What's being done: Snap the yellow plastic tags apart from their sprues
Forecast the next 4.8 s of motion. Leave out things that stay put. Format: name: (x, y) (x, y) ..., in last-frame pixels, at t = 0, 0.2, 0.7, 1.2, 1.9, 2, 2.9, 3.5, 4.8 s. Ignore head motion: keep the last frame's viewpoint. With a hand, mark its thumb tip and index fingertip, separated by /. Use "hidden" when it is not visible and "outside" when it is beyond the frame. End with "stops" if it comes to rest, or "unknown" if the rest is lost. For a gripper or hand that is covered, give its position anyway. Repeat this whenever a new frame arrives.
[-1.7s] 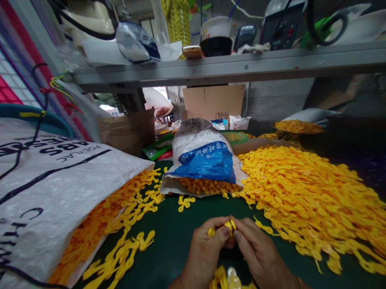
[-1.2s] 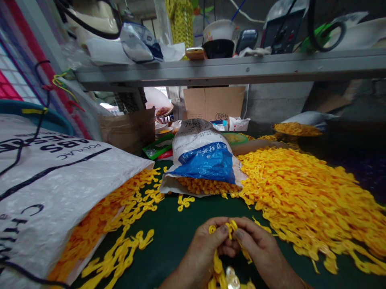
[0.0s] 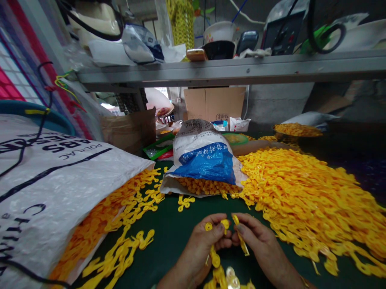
yellow plastic link with roller: (216, 230) (217, 230) (216, 229) (217, 229) (219, 232) (219, 233) (215, 237) (221, 240) (243, 258)
yellow plastic tag: (241, 235) (240, 238) (238, 239) (237, 238) (238, 244) (237, 244) (231, 246) (226, 246) hidden
yellow plastic tag: (262, 228) (262, 228) (262, 228) (262, 228) (262, 228) (262, 228) (262, 228) (262, 228) (254, 225)
left hand: (226, 224)/(226, 218) (226, 224)/(226, 219) (225, 223)/(224, 217) (225, 223)/(224, 218) (230, 231)/(233, 227) (230, 231)/(233, 227) (200, 212)/(226, 215) (210, 219)/(227, 214) (184, 206)/(183, 200)
right hand: (237, 224)/(230, 217) (236, 227)/(228, 218) (235, 230)/(226, 219) (234, 231)/(225, 219) (233, 233)/(223, 235) (234, 236)/(222, 230) (227, 238)/(219, 231) (225, 243)/(217, 230) (259, 240)/(248, 234)

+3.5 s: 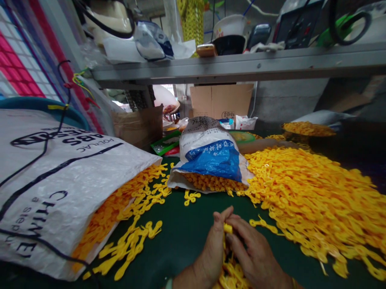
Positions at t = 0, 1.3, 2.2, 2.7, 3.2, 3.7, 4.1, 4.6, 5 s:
yellow plastic link with roller: (227, 234) (249, 252) (249, 252) (249, 252) (249, 252) (249, 252) (249, 252) (249, 252) hidden
yellow plastic tag: (188, 197) (189, 197) (196, 202) (197, 202) (227, 207) (219, 206) (230, 190) (228, 199) (224, 215)
yellow plastic tag: (264, 224) (260, 221) (264, 228) (254, 225) (250, 209) (240, 221) (251, 207) (252, 207) (247, 216)
small yellow plastic roller: hidden hidden hidden hidden hidden hidden hidden (232, 199) (237, 213)
left hand: (216, 213)/(233, 210) (190, 201)/(189, 195) (194, 206)/(195, 199) (197, 206)/(200, 202) (224, 208)/(224, 211) (217, 203)/(217, 202) (233, 195)/(233, 190) (233, 204)/(233, 200) (238, 217)/(233, 210)
right hand: (231, 237)/(223, 224) (265, 236)/(254, 230) (258, 229)/(254, 231) (253, 218)/(246, 222) (249, 212)/(244, 203) (239, 226)/(235, 225) (249, 206)/(246, 209) (252, 207)/(246, 206) (243, 219)/(238, 218)

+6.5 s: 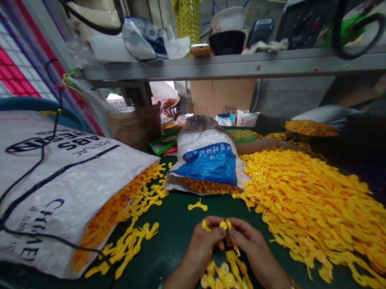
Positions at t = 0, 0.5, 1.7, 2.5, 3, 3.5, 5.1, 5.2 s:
yellow plastic tag: (233, 238) (233, 238) (229, 236) (235, 242) (217, 259) (230, 246) hidden hidden
small yellow plastic roller: (223, 226) (222, 225) (224, 226) (228, 224) (213, 253) (223, 232) hidden hidden
left hand: (226, 230)/(224, 224) (226, 228)/(221, 223) (225, 227)/(224, 225) (204, 209)/(216, 215) (210, 212)/(211, 210) (214, 218)/(216, 209) (192, 209)/(193, 205) (191, 208)/(192, 209)
right hand: (231, 231)/(225, 224) (230, 232)/(224, 224) (228, 234)/(218, 228) (233, 227)/(226, 222) (222, 262)/(208, 248) (225, 236)/(218, 227) unknown

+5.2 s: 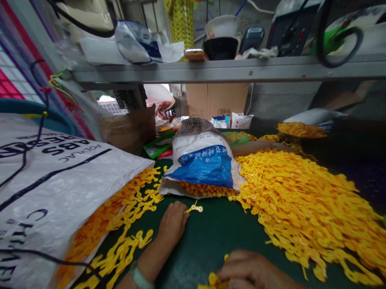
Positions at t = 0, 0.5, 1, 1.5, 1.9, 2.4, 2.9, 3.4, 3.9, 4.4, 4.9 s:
yellow plastic tag: (194, 208) (200, 212) (208, 218) (211, 232) (221, 234) (208, 228) (209, 232) (214, 235) stops
small yellow plastic roller: hidden (230, 210) (226, 224) (231, 218) (231, 219) (231, 224) (229, 225) (223, 229) (219, 228) stops
left hand: (187, 213)/(188, 214) (183, 213)/(188, 218) (200, 231)/(211, 227) (212, 227)/(212, 224) (217, 237)/(227, 234) (209, 212)/(210, 208) (215, 224)/(214, 218) (219, 228)/(218, 222) (216, 222)/(216, 220) stops
right hand: (226, 280)/outside (232, 210)/(230, 214) (227, 227)/(225, 227) (232, 219)/(226, 219) (233, 218)/(228, 217) (235, 222)/(226, 221) (233, 223)/(225, 221) (221, 234)/(219, 232) (220, 233)/(214, 224) (221, 227)/(214, 223) (221, 229)/(216, 228)

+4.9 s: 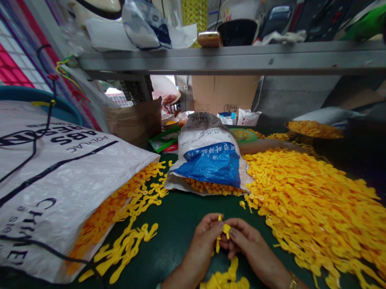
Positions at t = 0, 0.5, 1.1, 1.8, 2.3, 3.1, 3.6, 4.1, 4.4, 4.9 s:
yellow plastic tag: (219, 234) (224, 237) (227, 235) (229, 240) (220, 238) (218, 238) (215, 237) (209, 230) (206, 230) (207, 234)
small yellow plastic roller: (227, 229) (229, 226) (232, 222) (232, 224) (220, 219) (219, 220) (217, 218) (206, 208) (201, 207) (202, 211)
yellow plastic tag: hidden hidden hidden hidden hidden (248, 197) (231, 211) (228, 209) (220, 206) (214, 218)
small yellow plastic roller: (242, 204) (242, 204) (242, 204) (242, 204) (243, 205) (238, 243) (238, 243) (238, 243) (238, 243) hidden
left hand: (224, 221)/(224, 218) (227, 230)/(228, 225) (229, 230)/(233, 219) (232, 235)/(239, 229) (222, 222)/(219, 217) (222, 225)/(218, 217) (221, 223)/(216, 215) (209, 212)/(206, 205) (203, 209)/(202, 205) (206, 212)/(202, 209)
right hand: (230, 229)/(223, 228) (233, 230)/(227, 228) (235, 227)/(229, 222) (235, 231)/(228, 224) (246, 210)/(241, 207) (246, 213)/(242, 217) (238, 232)/(234, 225) (227, 207)/(232, 209) (226, 214)/(218, 210) (215, 219)/(219, 221)

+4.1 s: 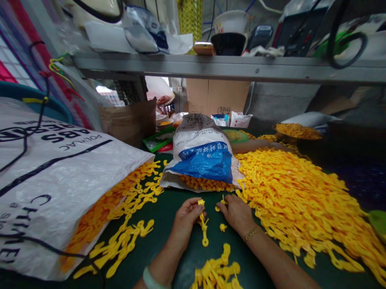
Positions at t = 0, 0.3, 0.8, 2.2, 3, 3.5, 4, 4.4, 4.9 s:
yellow plastic tag: (203, 222) (200, 222) (201, 226) (203, 230) (203, 227) stops
small yellow plastic roller: (201, 202) (196, 201) (197, 206) (203, 208) (206, 207) stops
yellow plastic tag: (221, 203) (213, 200) (208, 211) (217, 211) (219, 219) (218, 221) (218, 221) (218, 221) (212, 219)
left hand: (204, 205)/(200, 200) (198, 203)/(197, 200) (201, 206)/(197, 204) (208, 211)/(204, 206) (204, 207)/(208, 204) (206, 210)/(211, 206) (205, 208)/(209, 205) (205, 208)/(210, 205) (209, 211)/(209, 209)
right hand: (220, 202)/(225, 204) (219, 208)/(211, 205) (209, 212)/(213, 215) (218, 207)/(212, 204) (216, 208)/(213, 206) (214, 209)/(211, 207) (215, 210)/(212, 207) (216, 210)/(211, 207) (213, 215)/(207, 208)

